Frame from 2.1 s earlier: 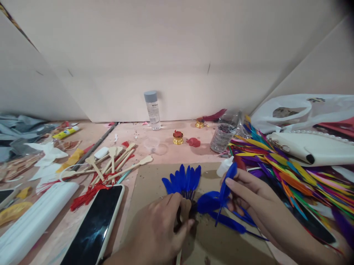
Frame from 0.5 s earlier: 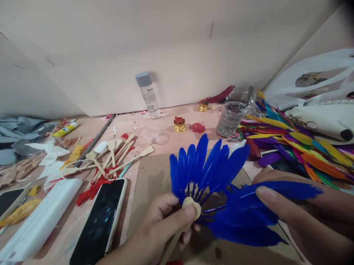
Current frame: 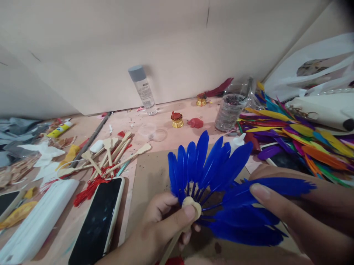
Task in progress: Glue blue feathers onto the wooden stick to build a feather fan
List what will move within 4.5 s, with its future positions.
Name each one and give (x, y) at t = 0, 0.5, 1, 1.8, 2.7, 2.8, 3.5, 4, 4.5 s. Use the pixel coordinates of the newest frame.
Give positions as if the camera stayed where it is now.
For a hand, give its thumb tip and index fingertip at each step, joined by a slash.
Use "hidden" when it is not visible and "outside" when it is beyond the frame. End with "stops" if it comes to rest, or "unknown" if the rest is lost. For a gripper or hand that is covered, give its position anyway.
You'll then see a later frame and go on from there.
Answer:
single blue feather: (263, 188) (252, 187) (245, 188) (239, 194) (234, 193) stops
left hand: (195, 204)/(190, 215) (200, 205)/(193, 218) (204, 206)/(198, 223) (204, 205)/(200, 228) (203, 203)/(198, 227) (203, 204)/(198, 227) (203, 202)/(199, 226) (205, 203)/(200, 227) (204, 203)/(198, 223)
right hand: (254, 195)/(250, 181) (241, 189)/(248, 210) (221, 200)/(221, 198) (214, 197)/(215, 204) (210, 197)/(205, 197) (210, 198)/(206, 197) (210, 197)/(207, 200) (208, 198)/(208, 207) (214, 190)/(207, 189)

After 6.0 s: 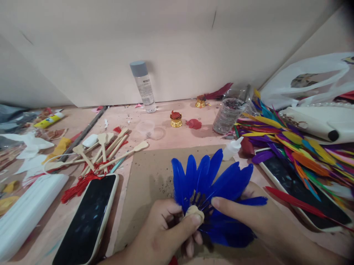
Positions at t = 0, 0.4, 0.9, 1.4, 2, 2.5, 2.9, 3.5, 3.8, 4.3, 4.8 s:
blue feather fan on wooden stick: (203, 196) (203, 195) (204, 196) (205, 198) (200, 190) (200, 190) (200, 190) (193, 203) (185, 202) (179, 197) (179, 194)
single blue feather: (235, 205) (236, 205) (238, 206) (238, 207) (235, 201) (234, 202) (234, 202) (232, 206) (221, 208) (211, 203) (211, 202)
left hand: (205, 212)/(197, 234) (203, 211)/(196, 236) (205, 215)/(199, 235) (207, 218)/(201, 234) (203, 207)/(194, 226) (201, 205)/(193, 225) (202, 205)/(193, 225) (202, 208)/(195, 221) (190, 201)/(186, 207) (183, 195)/(180, 203) (185, 195)/(178, 202)
right hand: (207, 197)/(203, 197) (209, 198)/(206, 197) (213, 192)/(208, 188) (211, 189)/(208, 184) (216, 187)/(209, 184) (213, 188)/(206, 187) (213, 187)/(207, 187) (204, 201)/(198, 199) (195, 203)/(191, 196) (189, 200)/(188, 193) (187, 199)/(184, 190)

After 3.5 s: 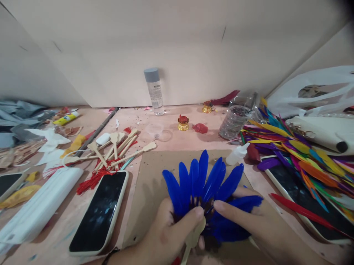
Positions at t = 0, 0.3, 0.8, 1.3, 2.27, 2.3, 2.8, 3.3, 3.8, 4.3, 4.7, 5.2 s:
blue feather fan on wooden stick: (200, 200) (193, 200) (186, 194) (187, 192) (193, 181) (194, 181) (194, 181) (196, 184) (194, 182) (194, 183) (198, 187) (202, 189)
single blue feather: (238, 205) (227, 207) (218, 202) (218, 201) (219, 181) (220, 180) (224, 184) (232, 187) (268, 182) (259, 190) (249, 203) (246, 207)
left hand: (210, 205)/(202, 219) (198, 198)/(192, 205) (191, 193)/(187, 201) (193, 192)/(185, 200) (198, 193)/(195, 204) (197, 192)/(195, 203) (198, 195)/(194, 208) (202, 198)/(196, 208) (193, 193)/(192, 205) (194, 195)/(191, 206) (197, 201)/(192, 210) (201, 203)/(197, 210)
right hand: (212, 199)/(205, 198) (203, 201)/(198, 195) (196, 198)/(194, 192) (195, 197)/(191, 189) (216, 173)/(210, 178) (217, 173)/(211, 177) (212, 191)/(209, 184) (213, 190)/(214, 187) (240, 176)/(237, 175) (238, 189)/(240, 175) (231, 201)/(236, 185) (231, 205)/(235, 196)

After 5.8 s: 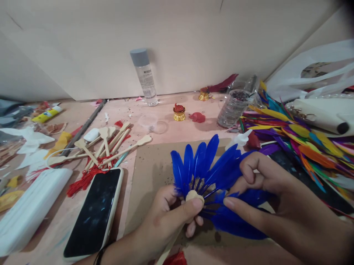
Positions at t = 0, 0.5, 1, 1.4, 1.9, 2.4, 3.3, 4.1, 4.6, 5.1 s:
blue feather fan on wooden stick: (201, 183) (200, 183) (201, 184) (200, 183) (196, 177) (192, 177) (187, 177) (187, 176) (187, 176) (190, 182)
single blue feather: (242, 199) (240, 197) (237, 200) (238, 197) (229, 181) (217, 170) (207, 165) (205, 162) (205, 162) hidden
left hand: (204, 198)/(200, 207) (205, 197)/(199, 207) (207, 198)/(200, 209) (206, 198)/(200, 206) (198, 190)/(198, 200) (205, 197)/(203, 195) (200, 194)/(199, 192) (200, 194)/(197, 190) (200, 193)/(197, 188) (209, 208)/(203, 199)
right hand: (228, 194)/(241, 192) (225, 192)/(241, 190) (224, 193)/(241, 189) (222, 192)/(241, 185) (230, 172)/(247, 163) (204, 189)/(204, 188) (189, 180)/(198, 197) (190, 180)/(198, 189) (192, 180)/(197, 185) (192, 190)/(195, 189)

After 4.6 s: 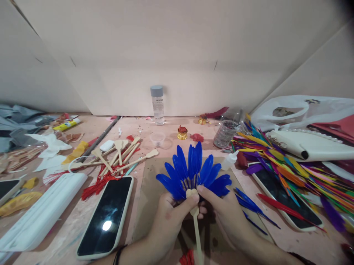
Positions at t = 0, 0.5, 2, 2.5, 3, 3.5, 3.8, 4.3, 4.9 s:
left hand: (203, 192)/(200, 193) (210, 201)/(205, 200) (195, 191)/(196, 188) (195, 191)/(196, 188) (195, 189)/(194, 187) (194, 188)/(193, 188) (200, 190)/(199, 194) stops
right hand: (197, 184)/(200, 191) (198, 188)/(199, 192) (199, 187)/(202, 161) (198, 187)/(203, 158) (202, 188)/(202, 170) (199, 187)/(198, 191) (201, 187)/(200, 193) (202, 188)/(198, 188) (199, 190)/(193, 189)

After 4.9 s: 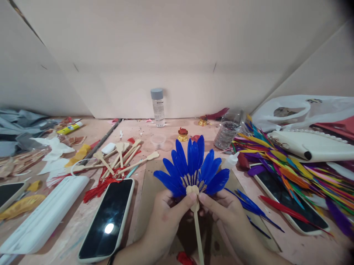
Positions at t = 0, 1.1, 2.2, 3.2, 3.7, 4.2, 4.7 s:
blue feather fan on wooden stick: (192, 178) (192, 179) (186, 184) (184, 184) (184, 184) (183, 185) (186, 186)
left hand: (199, 191)/(198, 195) (186, 180)/(188, 187) (186, 179)/(183, 170) (189, 182)/(184, 171) (190, 183)/(185, 172) (187, 186)/(185, 183) (192, 187)/(188, 187)
right hand: (199, 192)/(194, 191) (194, 200)/(192, 195) (188, 206)/(185, 200) (187, 208)/(185, 200) (186, 207)/(185, 201) (186, 209)/(185, 202) (193, 202)/(190, 197)

